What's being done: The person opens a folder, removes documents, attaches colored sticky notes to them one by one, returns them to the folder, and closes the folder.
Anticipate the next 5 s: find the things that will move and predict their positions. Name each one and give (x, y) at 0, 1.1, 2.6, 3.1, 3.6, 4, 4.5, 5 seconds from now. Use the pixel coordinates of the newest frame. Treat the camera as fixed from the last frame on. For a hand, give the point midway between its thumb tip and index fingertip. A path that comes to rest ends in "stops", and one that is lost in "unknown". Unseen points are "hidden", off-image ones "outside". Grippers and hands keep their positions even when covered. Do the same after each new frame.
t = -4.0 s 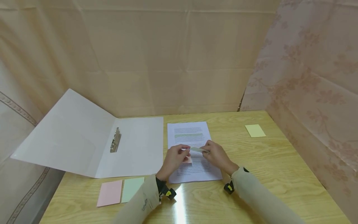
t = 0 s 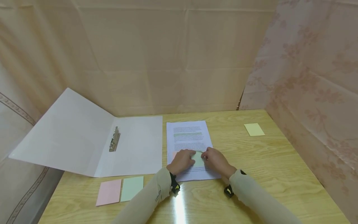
left hand: (195, 157) (194, 160) (193, 162) (199, 174) (200, 172) (199, 166) (191, 162) (183, 154)
right hand: (204, 159) (204, 156) (206, 156) (210, 155) (211, 153) (212, 148) (215, 150) (205, 159)

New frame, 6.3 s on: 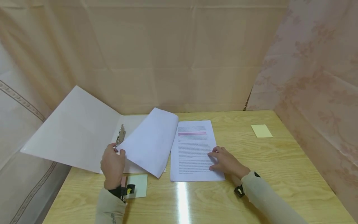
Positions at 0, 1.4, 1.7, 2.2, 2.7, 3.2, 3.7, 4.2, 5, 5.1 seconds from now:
left hand: (119, 147) (174, 151) (182, 159) (184, 164) stops
right hand: (209, 161) (209, 162) (209, 162) (209, 160) (221, 145) (235, 133) (254, 134) (261, 137) (262, 136) (264, 135)

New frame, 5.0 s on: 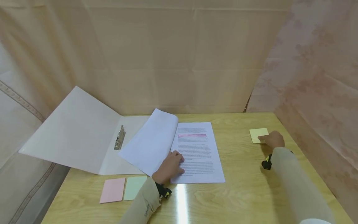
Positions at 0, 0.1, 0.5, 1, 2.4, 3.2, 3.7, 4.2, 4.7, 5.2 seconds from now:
yellow sticky note pad: (259, 135) (258, 136) (254, 136) (241, 137) (211, 145) (201, 153) (199, 155) (199, 157) (199, 157) (199, 160)
left hand: (184, 167) (184, 166) (185, 164) (185, 163) (192, 158) (195, 153) stops
right hand: (262, 138) (264, 137) (262, 135) (249, 136) (219, 144) (209, 151) (203, 152) (198, 159) (197, 159) (203, 155)

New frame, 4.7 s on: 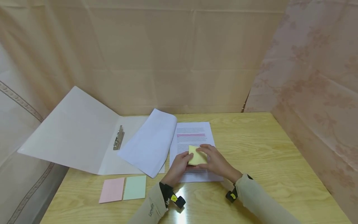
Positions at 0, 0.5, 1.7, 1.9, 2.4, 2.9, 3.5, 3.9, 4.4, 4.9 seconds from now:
yellow sticky note pad: (197, 156) (199, 159) (194, 165) (192, 166) (179, 172) (168, 181) (166, 187) (161, 191) (158, 194) (158, 194)
single yellow sticky note: hidden (200, 152) (217, 135) (215, 141) (213, 144) (213, 145) (212, 145) (211, 145) (209, 144) (205, 145)
left hand: (195, 153) (195, 151) (191, 162) (189, 162) (179, 167) (165, 174) (160, 181) (153, 183) (159, 174) (167, 159)
right hand: (196, 158) (201, 154) (217, 139) (216, 144) (215, 147) (215, 148) (215, 147) (214, 147) (214, 146) (211, 147)

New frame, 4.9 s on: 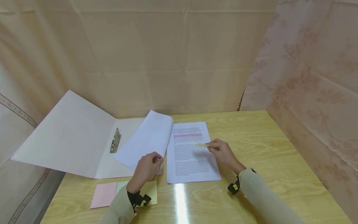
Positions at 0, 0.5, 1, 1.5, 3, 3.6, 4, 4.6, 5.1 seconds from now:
single yellow sticky note: (201, 145) (199, 146) (196, 146) (194, 148) (191, 148) (191, 152) stops
left hand: (163, 160) (172, 153) (181, 149) (189, 147) (185, 147) (185, 152) (186, 155) (188, 154) (185, 158)
right hand: (207, 146) (205, 148) (203, 148) (200, 150) (196, 147) (196, 150) (196, 154) (191, 153) (196, 153)

